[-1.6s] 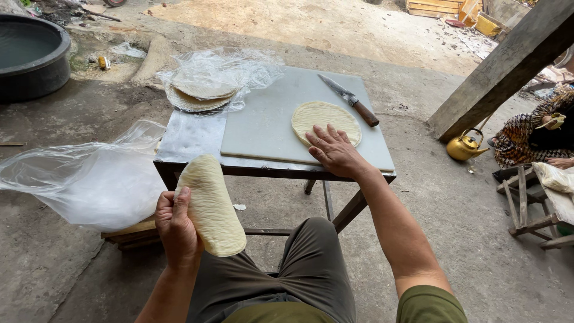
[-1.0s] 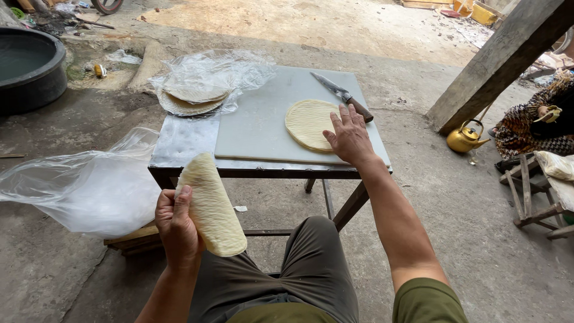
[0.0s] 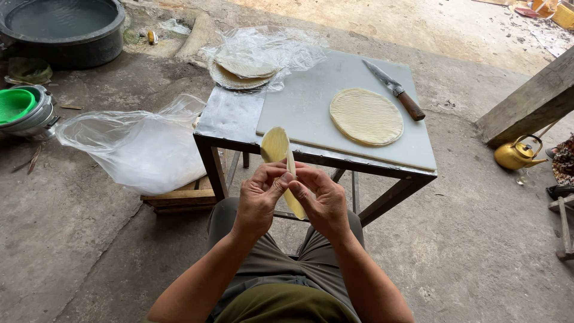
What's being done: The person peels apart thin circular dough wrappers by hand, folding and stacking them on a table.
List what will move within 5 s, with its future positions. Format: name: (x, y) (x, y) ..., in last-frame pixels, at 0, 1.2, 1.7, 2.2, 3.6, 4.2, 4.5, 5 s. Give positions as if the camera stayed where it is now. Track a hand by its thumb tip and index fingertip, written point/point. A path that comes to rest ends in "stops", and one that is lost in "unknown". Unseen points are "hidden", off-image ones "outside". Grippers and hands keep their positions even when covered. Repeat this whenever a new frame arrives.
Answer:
thin round dough wrapper: (283, 166) (282, 171) (288, 177) (289, 185) (299, 178) (322, 181) (306, 194) (315, 193)
thin round dough wrapper: hidden hidden hidden hidden hidden (278, 179) (289, 194) (293, 184)
left hand: (286, 178)/(290, 174) (289, 181)/(288, 182) (297, 192)/(293, 195) (291, 181)/(289, 186) (297, 173)/(295, 168) (262, 168)/(265, 173) (287, 172)/(290, 164) (287, 174)/(286, 173)
right hand: (294, 184)/(292, 170) (300, 188)/(298, 188) (306, 180)/(303, 184) (298, 188)/(305, 189) (309, 178)/(318, 161) (351, 164)/(341, 163) (320, 183)/(315, 181) (330, 173)/(326, 174)

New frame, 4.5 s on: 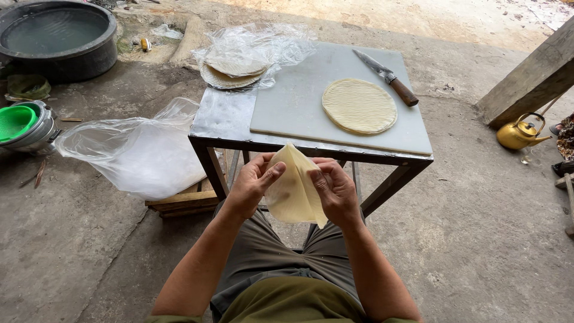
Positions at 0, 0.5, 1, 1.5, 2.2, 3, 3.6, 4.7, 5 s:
thin round dough wrapper: (300, 187) (310, 185) (352, 161) (403, 213) (312, 187) (315, 188) (311, 204) (326, 212) (338, 195)
thin round dough wrapper: (282, 187) (285, 177) (268, 139) (258, 69) (278, 93) stops
left hand: (280, 166)/(283, 158) (280, 168)/(279, 167) (223, 105)/(225, 107) (281, 84)/(283, 84) (308, 198)/(305, 178) (316, 213)/(314, 173) (281, 179)/(303, 177) (332, 194)/(332, 178) (335, 192)/(338, 173)
right hand: (313, 175)/(308, 173) (323, 164)/(319, 166) (395, 163)/(387, 166) (424, 184)/(417, 184) (310, 198)/(304, 194) (322, 195)/(314, 188) (343, 186)/(356, 172) (341, 188)/(333, 183) (347, 188)/(342, 177)

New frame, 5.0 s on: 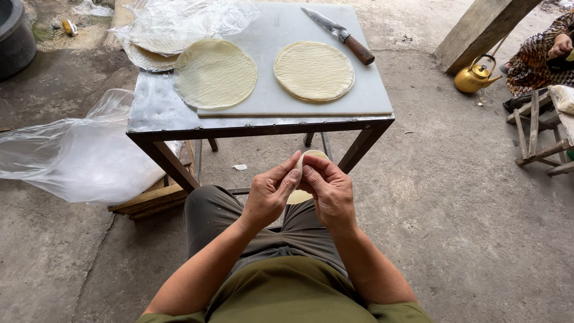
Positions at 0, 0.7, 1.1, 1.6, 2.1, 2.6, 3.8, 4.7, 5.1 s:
thin round dough wrapper: (303, 178) (303, 173) (302, 175) (306, 176) (297, 182) (295, 195) (290, 172) (304, 194) (294, 161)
left hand: (298, 175)/(300, 155) (308, 184)/(305, 152) (306, 185)/(305, 155) (300, 183)/(304, 157) (294, 177)/(290, 177) (283, 164)/(290, 169) (307, 175)/(302, 171) (303, 180)/(301, 177) (302, 169)/(302, 169)
right hand: (311, 169)/(304, 158) (314, 171)/(312, 161) (310, 174)/(312, 163) (308, 176)/(312, 169) (301, 179)/(308, 175) (302, 179)/(309, 174) (306, 170)/(307, 166) (311, 180)/(310, 182) (322, 173)/(320, 166)

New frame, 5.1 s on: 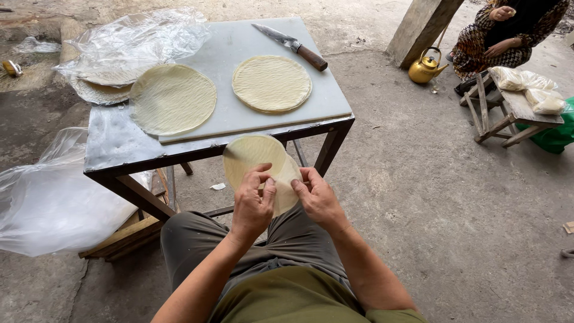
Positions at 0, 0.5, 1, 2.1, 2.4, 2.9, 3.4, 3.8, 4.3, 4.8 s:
thin round dough wrapper: (263, 172) (298, 192) (307, 192) (320, 201) (330, 212) (327, 216) (333, 213) (344, 204) (343, 194) (338, 189)
thin round dough wrapper: hidden hidden hidden hidden hidden hidden hidden (330, 194) (293, 190) (261, 186)
left hand: (271, 180)/(272, 180) (286, 178)/(284, 171) (297, 170)/(298, 168) (311, 181)/(313, 182) (319, 195)/(320, 197) (321, 191)/(321, 188) (328, 194)/(327, 196) (297, 182)/(300, 186) (252, 184)/(258, 185) (220, 181)/(226, 181)
right hand: (292, 180)/(291, 173) (304, 178)/(300, 177) (327, 172)/(320, 172) (329, 196)/(327, 190) (339, 188)/(336, 186) (332, 193)/(329, 191) (341, 191)/(341, 190) (372, 178)/(369, 181) (374, 168)/(373, 172) (374, 166)/(372, 168)

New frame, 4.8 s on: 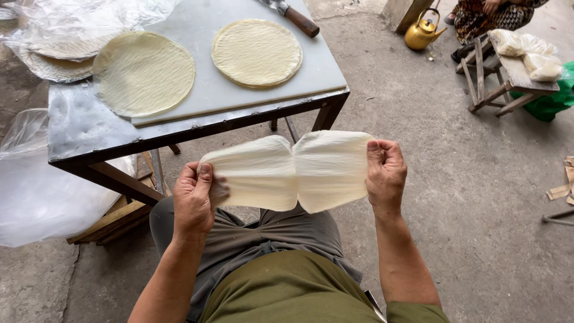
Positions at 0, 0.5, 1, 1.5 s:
thin round dough wrapper: (334, 170) (376, 164) (254, 108) (268, 136)
thin round dough wrapper: (249, 174) (176, 108) (158, 27) (158, 27)
left hand: (205, 166)/(212, 166) (162, 69)/(168, 81) (190, 88)/(256, 102) (237, 105)/(263, 106)
right hand: (372, 146)/(369, 148) (388, 131)/(384, 133) (234, 147)/(236, 134) (304, 107)/(295, 85)

